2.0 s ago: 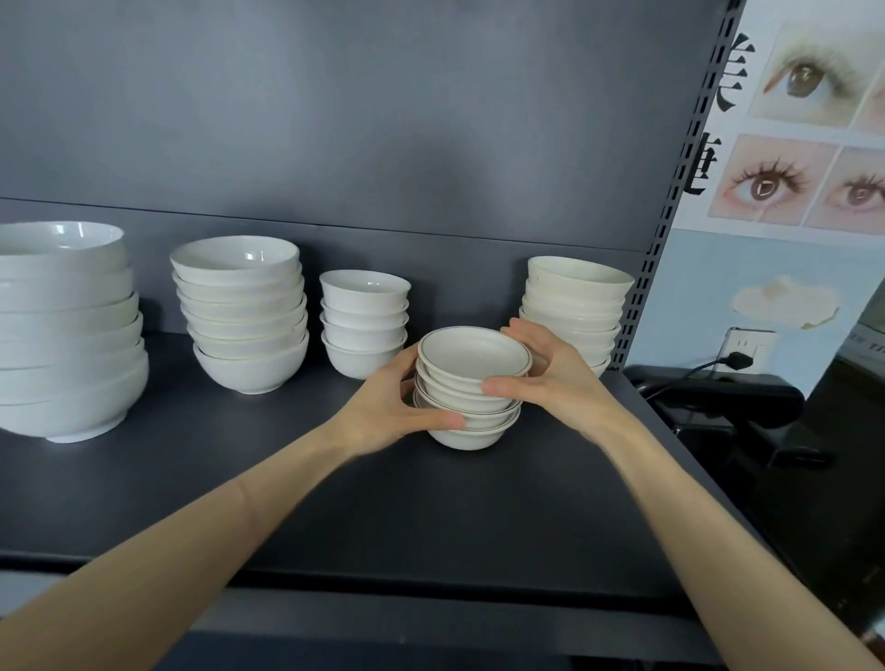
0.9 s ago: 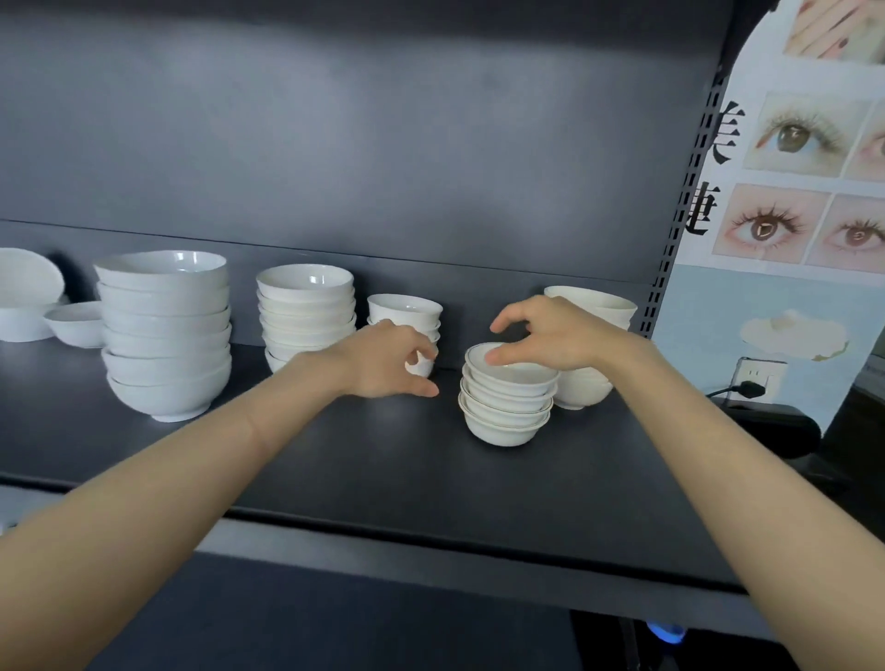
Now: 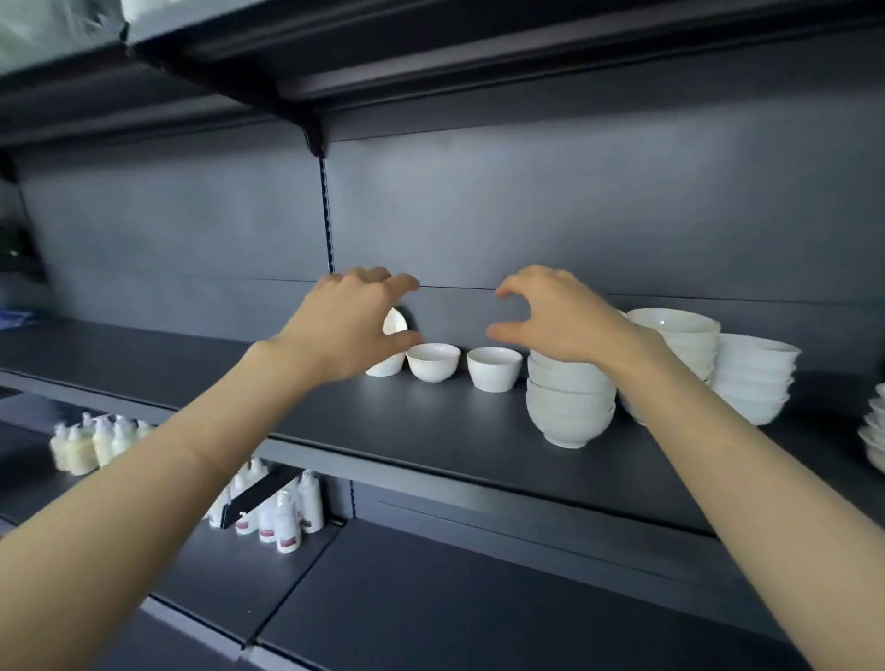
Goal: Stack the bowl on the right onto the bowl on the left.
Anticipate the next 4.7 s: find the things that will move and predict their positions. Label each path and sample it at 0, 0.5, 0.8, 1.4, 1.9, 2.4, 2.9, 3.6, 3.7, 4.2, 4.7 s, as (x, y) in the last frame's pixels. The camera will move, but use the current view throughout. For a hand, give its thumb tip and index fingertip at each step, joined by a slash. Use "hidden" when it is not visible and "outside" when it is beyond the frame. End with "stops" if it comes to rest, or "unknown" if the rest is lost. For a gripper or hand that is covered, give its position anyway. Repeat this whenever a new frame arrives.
white flared-rim bowl: (433, 361) (433, 361) (433, 361) (433, 361) (431, 360) (425, 348) (443, 288) (738, 303) (778, 306) (819, 317) (788, 316)
left hand: (422, 328)/(417, 276) (349, 317)/(350, 276) (355, 327)/(357, 296) (398, 378)/(402, 358) (415, 383)/(418, 357) (412, 364)/(414, 348) (428, 311)/(425, 279) (728, 337)/(695, 287) (771, 342)/(730, 292) (822, 348)/(778, 305) (803, 340)/(755, 306)
right hand: (485, 324)/(494, 288) (393, 311)/(406, 286) (405, 316)/(417, 295) (410, 359)/(439, 338) (415, 357)/(444, 341) (405, 344)/(436, 336) (408, 285)/(471, 254) (749, 295)/(790, 258) (796, 300)/(836, 259) (846, 324)/(864, 296) (826, 328)/(823, 309)

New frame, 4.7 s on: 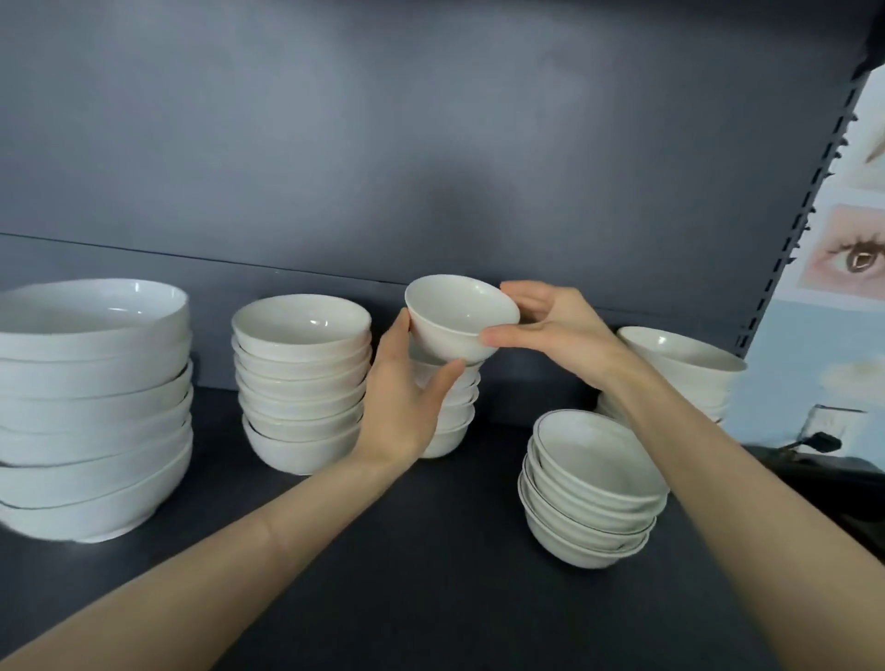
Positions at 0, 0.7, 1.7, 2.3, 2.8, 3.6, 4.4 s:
white flared-rim bowl: (460, 318) (444, 336) (439, 343) (438, 342) (438, 342) (438, 342) hidden
left hand: (464, 356)/(422, 302) (447, 366)/(407, 334) (436, 372)/(403, 333) (433, 390)/(415, 369) (126, 297)/(121, 213) outside outside
right hand: (487, 341)/(503, 310) (464, 349)/(477, 335) (457, 350)/(469, 354) (472, 363)/(475, 340) (276, 293)/(299, 231) outside outside

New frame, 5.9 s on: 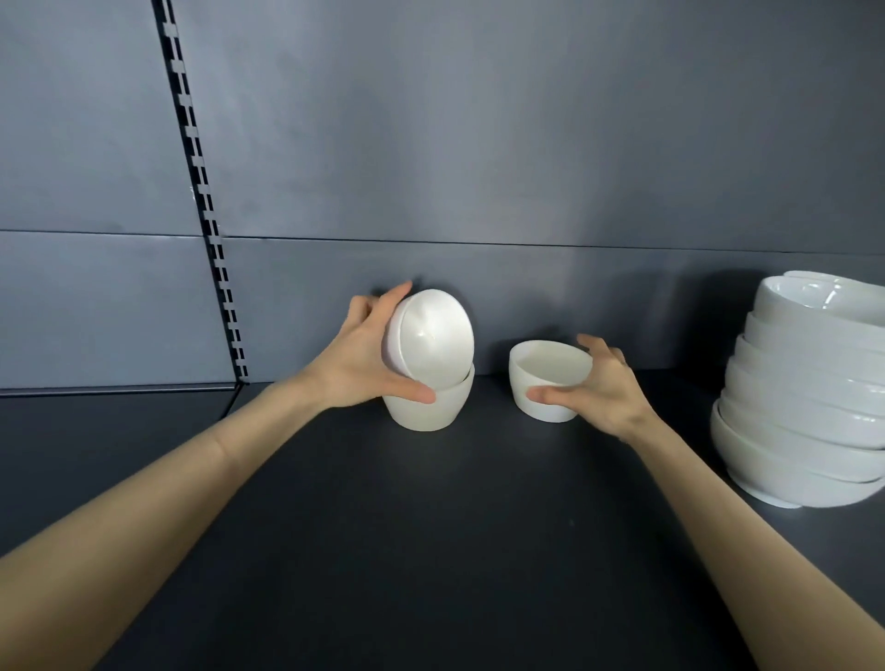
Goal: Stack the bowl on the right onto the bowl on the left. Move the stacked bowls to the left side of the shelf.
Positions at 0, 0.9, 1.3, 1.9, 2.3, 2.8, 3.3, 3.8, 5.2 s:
small white cup-shaped bowl: (549, 380) (460, 289) (435, 314) (429, 325) (427, 326) (429, 325) (443, 326) stops
small white cup-shaped bowl: (430, 339) (424, 348) (429, 361) (427, 367) (427, 368) (433, 363) stops
left hand: (433, 397)/(412, 280) (447, 363)/(421, 316) (449, 377)/(420, 326) (434, 407)/(406, 337) (428, 392)/(408, 334) (426, 399)/(398, 373) (483, 345)/(475, 287) outside (868, 425)/(785, 364)
right hand: (529, 391)/(575, 333) (449, 310)/(494, 231) (428, 331)/(457, 259) (429, 354)/(452, 277) (430, 347)/(446, 329) (431, 344)/(445, 319) (565, 330)/(579, 268) outside outside/(871, 304)

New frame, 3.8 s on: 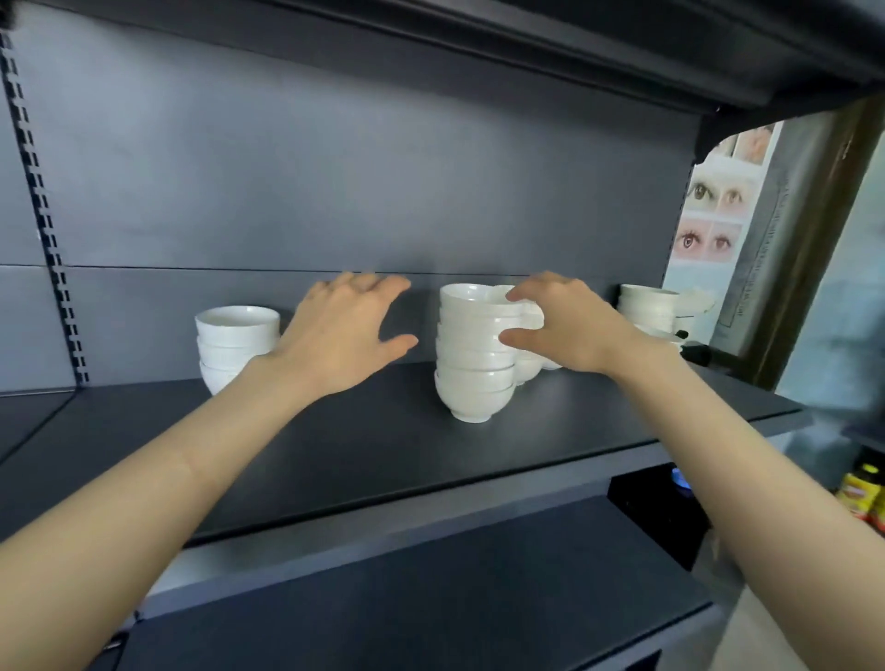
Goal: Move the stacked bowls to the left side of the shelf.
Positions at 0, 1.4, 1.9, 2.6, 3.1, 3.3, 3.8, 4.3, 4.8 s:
stack of large white bowls: (477, 353) (474, 350) (474, 350) (474, 350) (469, 340) (458, 339) (327, 418) hidden hidden
left hand: (418, 326)/(406, 272) (491, 359)/(457, 332) (497, 364)/(452, 342) (503, 404)/(470, 340) (497, 394)/(472, 335) (497, 397)/(464, 329) (410, 503)/(365, 407) unknown
right hand: (499, 329)/(503, 289) (502, 323)/(500, 295) (509, 323)/(493, 301) (508, 328)/(493, 297) (505, 317)/(487, 286) (497, 318)/(479, 282) (418, 390)/(337, 317) unknown

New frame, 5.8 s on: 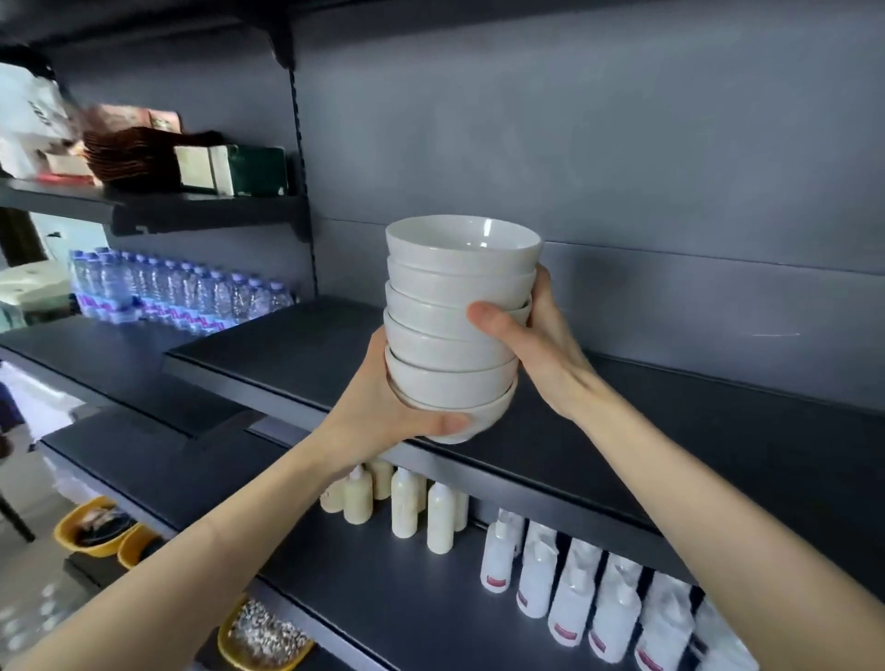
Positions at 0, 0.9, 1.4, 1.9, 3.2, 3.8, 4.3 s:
stack of large white bowls: (456, 328) (378, 272) stops
left hand: (476, 428)/(444, 318) (375, 323)/(373, 262) (364, 320)/(378, 269) (370, 314)/(381, 264) (362, 295)/(379, 272) (367, 279)/(373, 258) (357, 255)/(369, 241)
right hand: (473, 317)/(499, 255) (369, 262)/(415, 238) (370, 264)/(412, 241) (373, 259)/(411, 235) (380, 278)/(413, 235) (382, 268)/(411, 237) (389, 248)/(408, 236)

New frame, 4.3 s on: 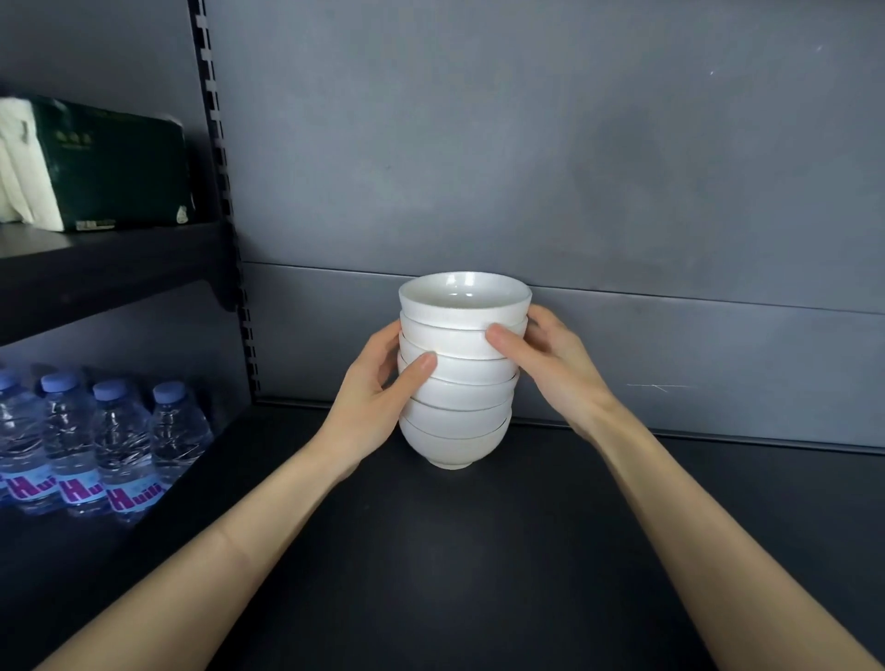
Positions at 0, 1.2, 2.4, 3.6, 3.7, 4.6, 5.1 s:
left hand: (433, 356)/(426, 318) (436, 360)/(426, 308) (448, 386)/(434, 324) (437, 398)/(404, 376) (438, 390)/(407, 377) outside unknown
right hand: (489, 334)/(497, 304) (498, 310)/(507, 289) (484, 318)/(502, 286) (478, 351)/(516, 277) (492, 342)/(517, 278) outside unknown

